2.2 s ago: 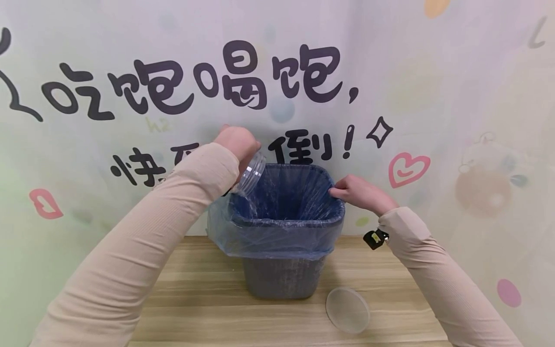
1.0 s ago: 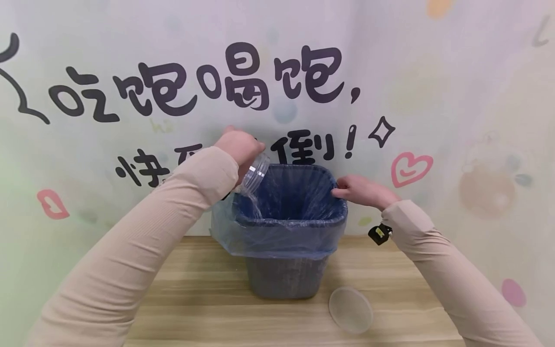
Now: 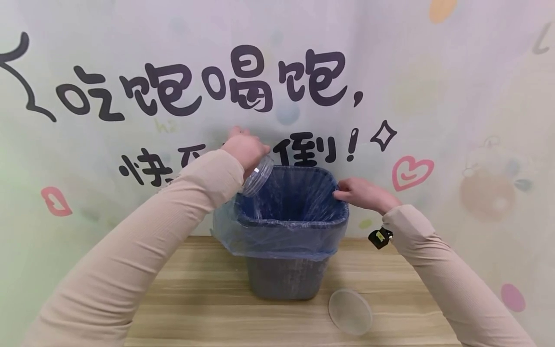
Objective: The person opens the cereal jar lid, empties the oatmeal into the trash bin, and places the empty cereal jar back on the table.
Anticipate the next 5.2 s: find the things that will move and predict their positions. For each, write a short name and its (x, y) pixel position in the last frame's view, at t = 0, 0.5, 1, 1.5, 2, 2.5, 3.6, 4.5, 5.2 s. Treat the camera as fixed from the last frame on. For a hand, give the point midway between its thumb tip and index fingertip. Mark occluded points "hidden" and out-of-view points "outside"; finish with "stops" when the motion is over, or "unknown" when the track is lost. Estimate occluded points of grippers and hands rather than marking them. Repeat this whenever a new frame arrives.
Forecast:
clear plastic cereal jar: (249, 171) (250, 171) (250, 170) (251, 169) (252, 167) (252, 166) (265, 161) (269, 176) (266, 171)
left hand: (252, 165) (256, 165) (258, 163) (264, 160) (269, 159) (270, 158) (284, 165) (281, 175) (269, 165)

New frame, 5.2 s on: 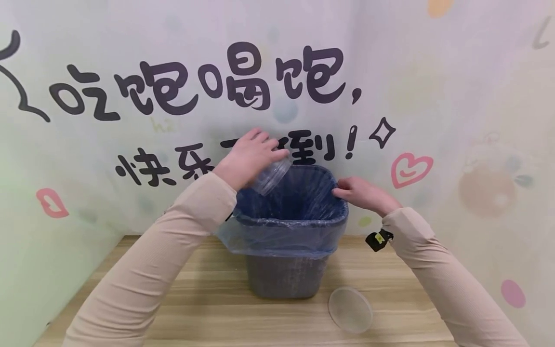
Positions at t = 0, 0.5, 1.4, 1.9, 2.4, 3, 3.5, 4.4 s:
clear plastic cereal jar: (264, 170) (247, 165) (233, 165) (226, 169) (219, 176) (202, 194) (199, 218) (203, 263)
left hand: (267, 164) (252, 163) (234, 165) (225, 168) (216, 174) (201, 191) (199, 215) (202, 259)

